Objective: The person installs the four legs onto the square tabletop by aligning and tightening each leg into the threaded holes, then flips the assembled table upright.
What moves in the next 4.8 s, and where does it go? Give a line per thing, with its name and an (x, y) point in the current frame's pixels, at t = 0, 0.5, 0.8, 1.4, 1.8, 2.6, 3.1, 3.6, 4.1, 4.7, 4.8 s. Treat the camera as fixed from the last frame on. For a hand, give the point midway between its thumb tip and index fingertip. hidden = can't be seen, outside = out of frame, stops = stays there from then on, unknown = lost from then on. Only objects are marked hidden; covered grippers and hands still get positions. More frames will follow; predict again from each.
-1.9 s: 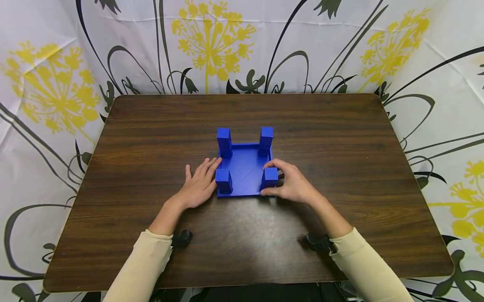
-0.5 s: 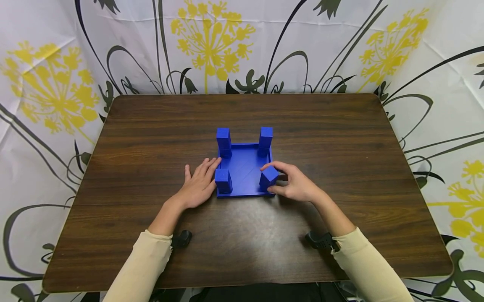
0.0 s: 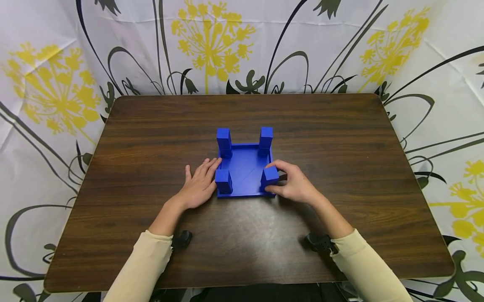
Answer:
right hand: (256, 180) (255, 178) (258, 176) (257, 179) (257, 179) (257, 179) (257, 179) (257, 179) (257, 179) (262, 179) (266, 177)

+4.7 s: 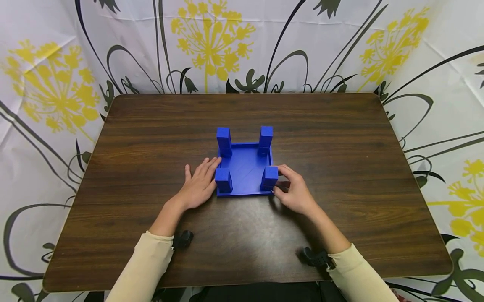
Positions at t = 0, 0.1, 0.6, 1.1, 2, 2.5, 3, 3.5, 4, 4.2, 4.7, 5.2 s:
blue table leg: (269, 178) (269, 178) (269, 178) (269, 178) (268, 182) (267, 180) (268, 175) (268, 168) (268, 149) (266, 143) (269, 118) (270, 108)
blue square tabletop with attached legs: (245, 169) (245, 169) (245, 169) (245, 170) (244, 169) (244, 166) (245, 168) (243, 167) (243, 165) (242, 164) (241, 152) (247, 150)
right hand: (262, 178) (266, 176) (267, 165) (261, 163) (259, 162) (260, 157) (261, 155) (262, 162) (262, 160) (261, 158) (264, 154) (267, 146)

